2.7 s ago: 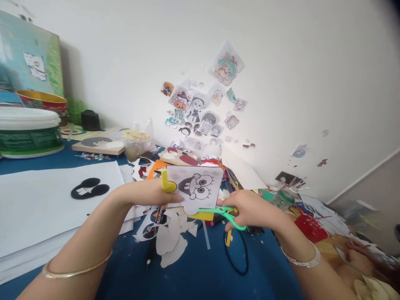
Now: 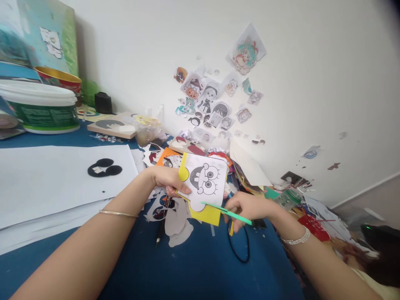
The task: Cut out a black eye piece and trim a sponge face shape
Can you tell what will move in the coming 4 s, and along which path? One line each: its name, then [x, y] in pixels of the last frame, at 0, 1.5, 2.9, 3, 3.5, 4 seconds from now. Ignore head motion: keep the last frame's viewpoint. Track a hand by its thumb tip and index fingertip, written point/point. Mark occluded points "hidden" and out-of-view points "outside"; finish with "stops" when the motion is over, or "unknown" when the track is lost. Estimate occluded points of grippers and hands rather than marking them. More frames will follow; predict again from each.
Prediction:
green scissors: [228, 213] [223, 215] [232, 187] [230, 187] stops
white SpongeBob face paper template: hidden [206, 183] [207, 152] stops
yellow craft sheet: hidden [206, 219] [189, 163] stops
right hand: [234, 236]/[228, 226] [230, 238]/[238, 219] [230, 193]/[216, 189] [223, 192]/[215, 189] [218, 197]/[218, 193] [217, 195]/[216, 186]

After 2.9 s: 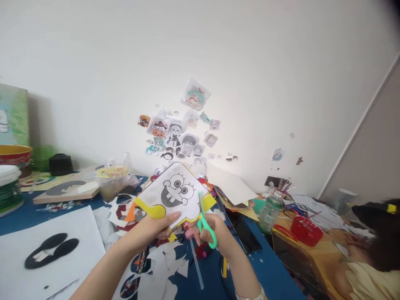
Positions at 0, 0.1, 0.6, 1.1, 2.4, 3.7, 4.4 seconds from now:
green scissors: [204, 222] [204, 222] [204, 222] [203, 222] [223, 206] [210, 207] [209, 205]
white SpongeBob face paper template: [174, 192] [175, 192] [175, 192] [175, 191] [165, 185] [180, 192] [180, 196]
yellow craft sheet: [156, 211] [156, 211] [156, 211] [156, 209] [148, 205] [163, 211] [164, 216]
left hand: [180, 212]/[171, 225] [181, 213]/[173, 222] [181, 213]/[168, 226] [180, 211]/[171, 224] [175, 206]/[175, 204] [182, 207]/[184, 234] [163, 191]/[166, 191]
right hand: [199, 231]/[190, 229] [195, 232]/[191, 230] [194, 239]/[195, 232] [192, 236]/[193, 225] [208, 207]/[213, 203] [197, 208]/[203, 202] [197, 210]/[201, 204]

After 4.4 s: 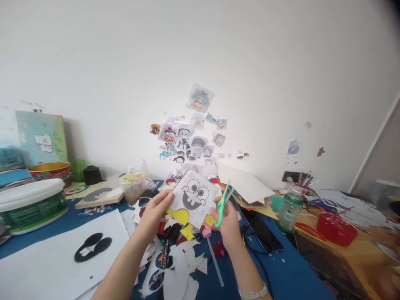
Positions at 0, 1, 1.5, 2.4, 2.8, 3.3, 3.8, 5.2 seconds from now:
green scissors: [223, 204] [212, 234] [200, 235] [200, 233] [199, 233] [200, 233] [199, 235] [196, 240]
white SpongeBob face paper template: [194, 197] [174, 196] [182, 199] [184, 198] [183, 198] [185, 199] [185, 201] [188, 208]
yellow craft sheet: [180, 216] [174, 220] [184, 223] [186, 224] [184, 224] [186, 226] [184, 228] [179, 237]
left hand: [177, 192]/[180, 192] [174, 198]/[167, 197] [181, 201]/[176, 197] [184, 202]/[180, 196] [183, 202]/[179, 198] [184, 204]/[181, 198] [184, 206]/[181, 198] [184, 216]/[185, 206]
right hand: [210, 209]/[215, 203] [206, 252]/[204, 240] [194, 254]/[192, 246] [191, 250]/[194, 243] [191, 251]/[193, 243] [192, 252]/[192, 244] [192, 259]/[193, 246] [189, 267]/[189, 247]

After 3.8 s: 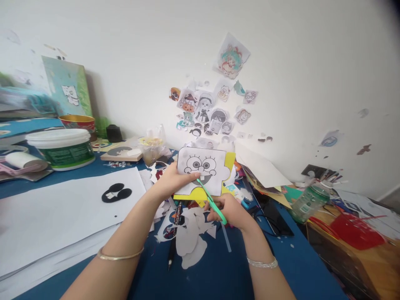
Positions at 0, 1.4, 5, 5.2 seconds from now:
green scissors: [212, 203] [209, 207] [206, 221] [211, 212]
white SpongeBob face paper template: [202, 169] [204, 176] [205, 190] [200, 173]
yellow craft sheet: [198, 194] [194, 201] [233, 200] [224, 168]
left hand: [201, 173]/[196, 167] [201, 183]/[201, 175] [197, 196]/[203, 186] [195, 178]/[196, 170]
right hand: [205, 223]/[205, 212] [201, 229]/[201, 212] [202, 238]/[200, 224] [206, 232]/[203, 220]

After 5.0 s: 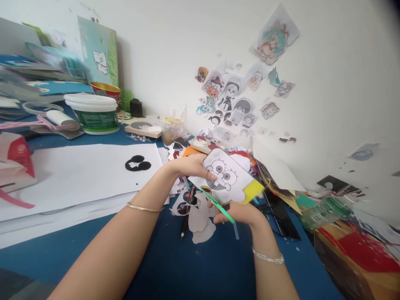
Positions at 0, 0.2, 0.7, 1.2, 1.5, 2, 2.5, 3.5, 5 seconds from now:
green scissors: [218, 206] [226, 198] [242, 178] [243, 177] [243, 176] [236, 176] [265, 175] [262, 176] [251, 187]
white SpongeBob face paper template: [224, 176] [220, 159] [216, 144] [225, 155] [228, 154] [227, 154] [229, 162] [219, 159] [231, 157]
yellow craft sheet: [252, 191] [247, 159] [240, 129] [250, 138] [253, 141] [254, 143] [258, 161] [252, 164] [265, 172]
left hand: [216, 180]/[221, 172] [216, 162]/[216, 155] [219, 148]/[215, 144] [229, 160]/[222, 154] [232, 161]/[225, 155] [233, 161]/[226, 156] [233, 166]/[226, 160] [239, 167]/[233, 169] [246, 173]/[238, 185]
right hand: [213, 220]/[211, 207] [220, 215]/[216, 204] [230, 178]/[233, 174] [233, 173]/[236, 172] [232, 174]/[235, 172] [231, 176]/[233, 171] [253, 171]/[255, 165] [247, 171]/[250, 168] [240, 188]/[242, 176]

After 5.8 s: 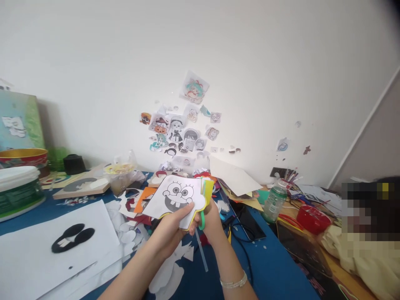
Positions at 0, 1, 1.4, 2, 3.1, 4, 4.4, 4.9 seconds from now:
green scissors: hidden [201, 214] [203, 206] [206, 205] [199, 228] [195, 226] [194, 229] [183, 199]
white SpongeBob face paper template: [178, 197] [173, 196] [171, 189] [140, 192] hidden hidden hidden hidden
yellow craft sheet: [208, 190] [200, 188] [201, 187] [193, 207] [172, 235] [172, 231] [170, 236] [174, 233]
left hand: [195, 201]/[198, 216] [191, 202]/[195, 220] [186, 195]/[181, 200] [157, 188]/[139, 186] [181, 202]/[179, 207] [179, 200]/[176, 207] [180, 203]/[175, 210] [179, 199]/[177, 207]

